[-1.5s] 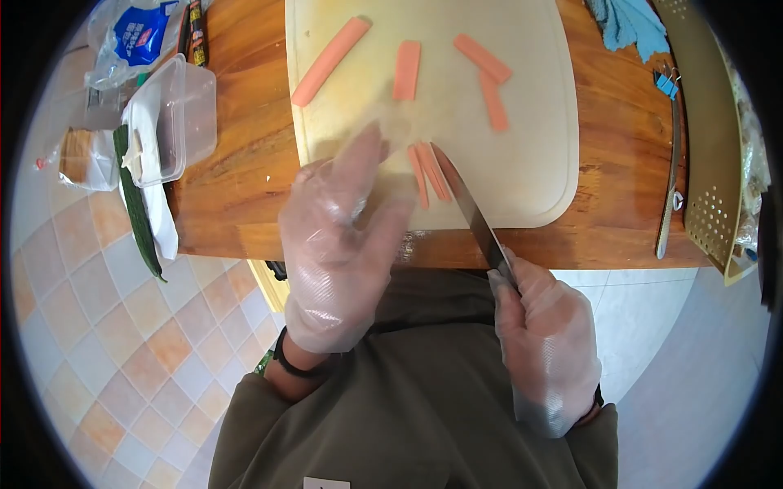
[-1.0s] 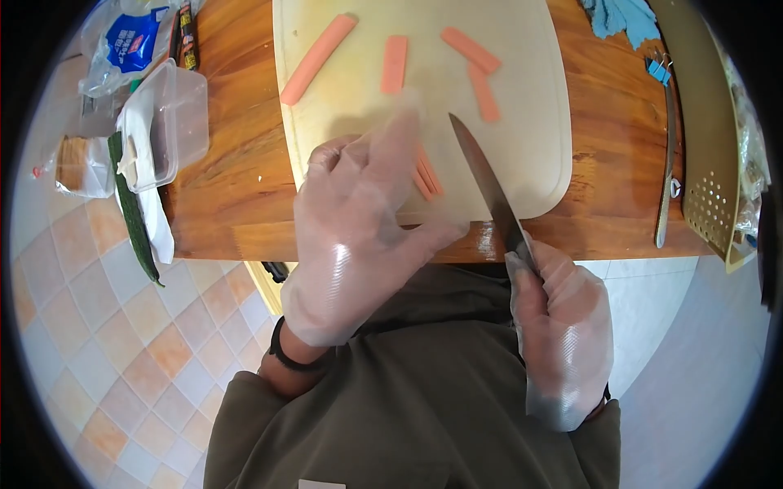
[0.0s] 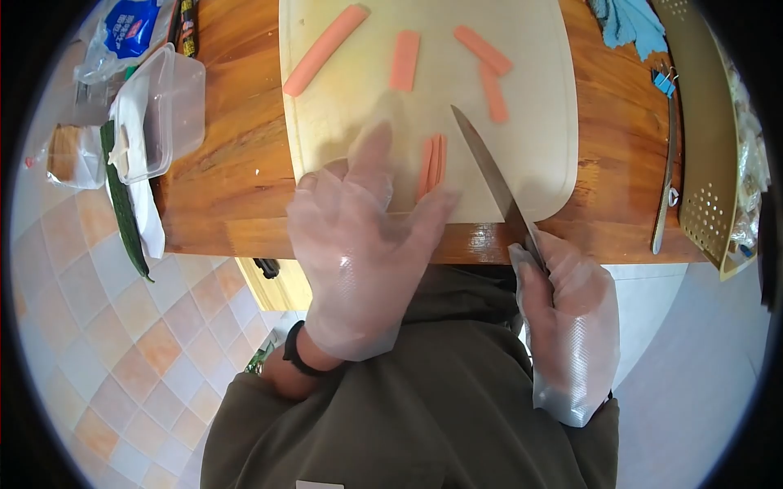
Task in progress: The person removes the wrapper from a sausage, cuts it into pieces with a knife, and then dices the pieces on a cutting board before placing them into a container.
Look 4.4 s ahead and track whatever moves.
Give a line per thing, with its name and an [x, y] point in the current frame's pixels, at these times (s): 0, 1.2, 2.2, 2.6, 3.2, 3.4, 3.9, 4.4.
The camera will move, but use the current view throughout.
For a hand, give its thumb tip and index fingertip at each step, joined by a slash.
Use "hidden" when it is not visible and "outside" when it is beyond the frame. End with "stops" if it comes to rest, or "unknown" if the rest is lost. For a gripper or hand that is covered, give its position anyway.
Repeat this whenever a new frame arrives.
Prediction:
kitchen knife: [503, 196] [479, 194] [471, 195] [471, 194] [470, 193] [469, 189] [468, 196] [470, 197]
left hand: [431, 199]/[384, 129] [402, 201]/[394, 149] [404, 200]/[411, 156] [400, 199]/[405, 157] [396, 195]/[400, 159] [401, 198]/[404, 159] [399, 199]/[398, 157] [400, 198]/[398, 159]
right hand: [519, 263]/[522, 234] [513, 263]/[509, 223] [529, 253]/[526, 225] [532, 258]/[527, 232] [532, 265]/[535, 240] [527, 264]/[531, 254] [521, 257]/[523, 250] [528, 259]/[528, 246]

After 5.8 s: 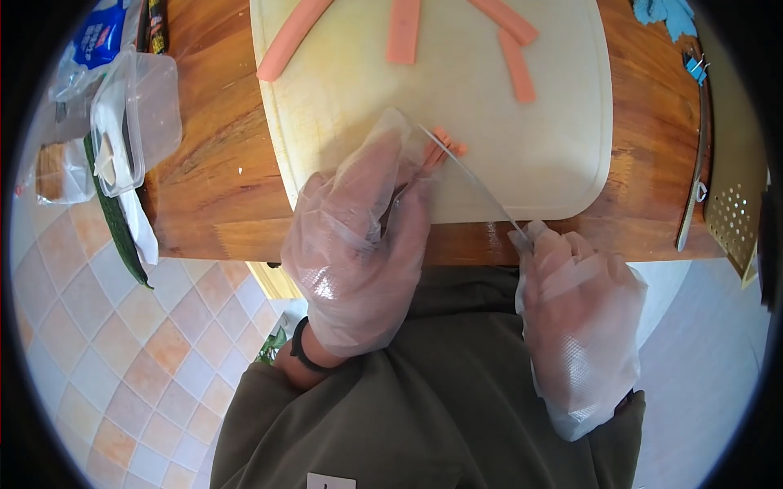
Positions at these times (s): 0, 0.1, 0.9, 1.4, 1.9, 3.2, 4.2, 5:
kitchen knife: [485, 191] [485, 191] [484, 194] [484, 196] [484, 201] [478, 199] [478, 203] [469, 206]
left hand: [400, 187]/[383, 133] [399, 188]/[381, 135] [396, 190]/[379, 132] [396, 192]/[377, 137] [401, 188]/[370, 134] [395, 189]/[375, 142] [391, 190]/[381, 155] [388, 190]/[375, 153]
right hand: [537, 255]/[536, 238] [534, 254]/[533, 237] [533, 253]/[533, 243] [522, 264]/[536, 248] [523, 267]/[525, 259] [509, 267]/[526, 266] [504, 276]/[520, 275] [504, 275]/[516, 279]

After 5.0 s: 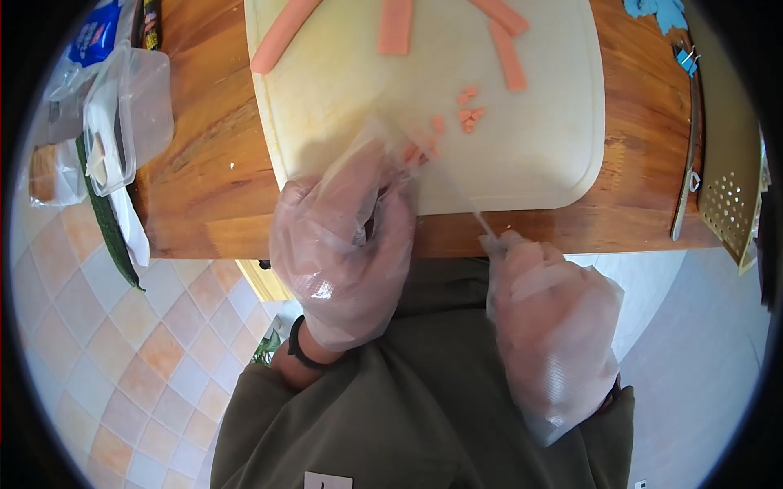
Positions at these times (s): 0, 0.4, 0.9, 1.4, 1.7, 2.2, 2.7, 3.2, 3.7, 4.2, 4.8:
kitchen knife: [462, 198] [453, 197] [464, 180] [450, 198] [448, 197] [458, 182] [447, 197] [446, 201] [446, 201] [453, 189] [453, 173]
bunch of thin sausage strips: [418, 153] [416, 152] [413, 156] [410, 151] [412, 153] [411, 153] [407, 159] [407, 158] [407, 158] [413, 149] [440, 126]
left hand: [381, 182]/[368, 142] [383, 183]/[366, 144] [385, 181]/[367, 140] [379, 189]/[364, 144] [378, 189]/[364, 144] [384, 196]/[371, 149] [358, 196]/[312, 170] [390, 191]/[345, 151] [389, 185]/[362, 148] [383, 186]/[352, 140] [384, 179]/[359, 111]
right hand: [500, 267]/[513, 270] [493, 275]/[506, 269] [494, 264]/[506, 267] [497, 269]/[501, 262] [492, 271]/[498, 269] [488, 266]/[510, 285] [484, 267]/[506, 285] [488, 267]/[505, 280] [490, 276]/[499, 267] [495, 267]/[506, 288] [486, 251]/[503, 281]

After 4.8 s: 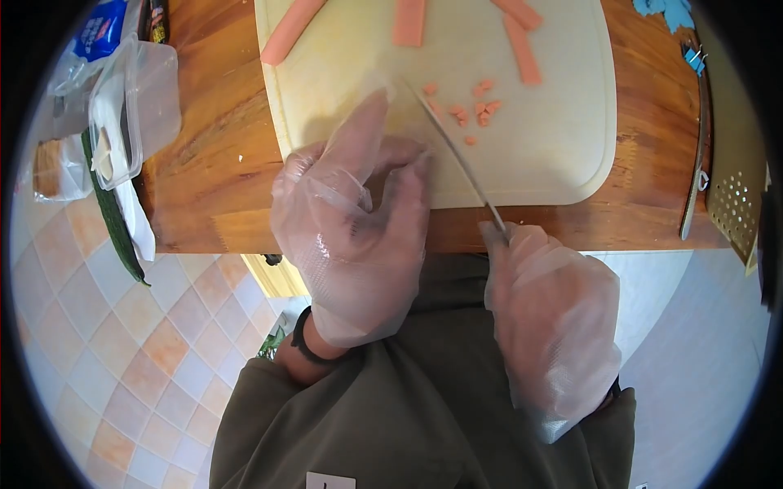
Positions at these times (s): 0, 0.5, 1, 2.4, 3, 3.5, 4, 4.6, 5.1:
kitchen knife: [465, 167] [466, 177] [457, 180] [497, 170] [502, 147] [513, 156] [521, 160] [536, 161] [541, 163]
bunch of thin sausage strips: [460, 115] [460, 115] [460, 115] [472, 103] [479, 68] [467, 94] [471, 100] [471, 105] [478, 94]
left hand: [396, 172]/[371, 103] [409, 172]/[375, 118] [358, 178]/[293, 122] [370, 193]/[325, 126] [536, 226]/[442, 85] [466, 199]/[388, 36] [489, 222]/[485, 135] [500, 178]/[456, 99] [460, 180]/[477, 108]
right hand: [497, 247]/[515, 278] [494, 251]/[521, 291] [485, 254]/[511, 289] [541, 233]/[549, 246] [528, 244]/[547, 250] [563, 263]/[572, 229] [602, 253]/[592, 192] [608, 244]/[596, 177] [608, 247]/[597, 182]

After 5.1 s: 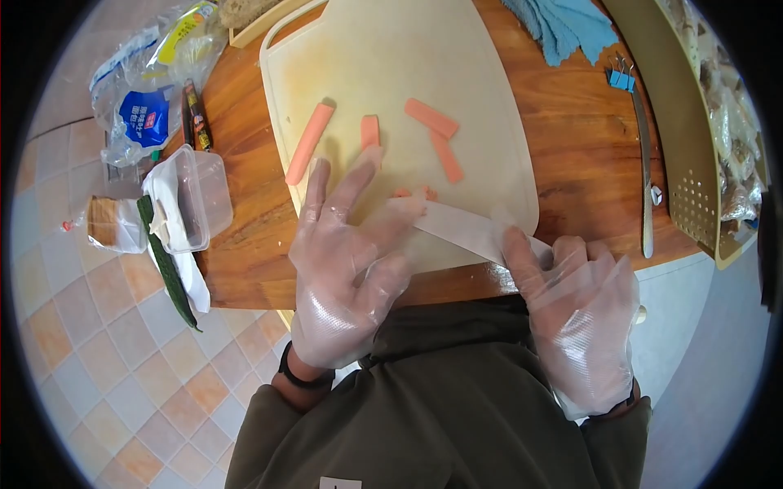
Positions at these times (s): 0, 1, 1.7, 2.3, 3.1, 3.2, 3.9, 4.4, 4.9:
kitchen knife: [472, 232] [460, 219] [385, 212] [390, 231] [371, 242] stops
flat rectangular sausage slice: [371, 138] [371, 138] [352, 183] [343, 217] [350, 213] stops
left hand: [402, 257]/[411, 209] [313, 208]/[315, 186] [304, 252]/[298, 220] [310, 277]/[309, 264] [343, 248]/[332, 247] [345, 248]/[334, 246] [345, 244]/[335, 243] [350, 248]/[335, 246] [350, 246]/[333, 251]
right hand: [543, 284]/[518, 236] [482, 295]/[495, 231] [444, 287]/[414, 217] [427, 313]/[417, 255] [429, 320]/[393, 261] [426, 324]/[392, 263] [425, 320]/[393, 260] [429, 307]/[389, 259] [419, 310]/[396, 257]

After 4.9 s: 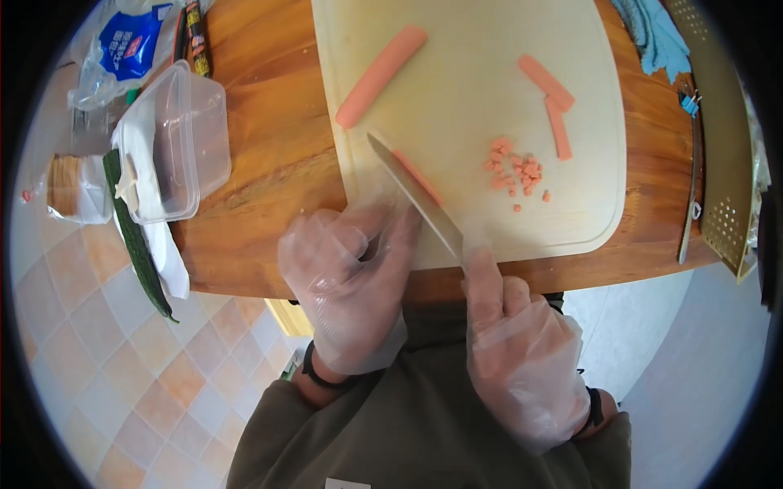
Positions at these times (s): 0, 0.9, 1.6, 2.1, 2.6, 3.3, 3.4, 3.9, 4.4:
flat rectangular sausage slice: [417, 180] [410, 179] [406, 179] [405, 180] [404, 178] [402, 182] [401, 181] [400, 180] [400, 174]
left hand: [406, 221]/[388, 227] [415, 212]/[390, 229] [388, 221]/[385, 211] [399, 219]/[383, 206] [401, 215]/[385, 207] [394, 217]/[384, 215] [396, 219]/[385, 217] [400, 216]/[387, 220] [391, 218]/[381, 218]
right hand: [492, 307]/[483, 242] [472, 289]/[477, 225] [470, 291]/[474, 233] [467, 289]/[467, 233] [475, 293]/[471, 229] [465, 289]/[472, 228] [463, 289]/[468, 230] [461, 289]/[465, 228] [465, 288]/[461, 227]

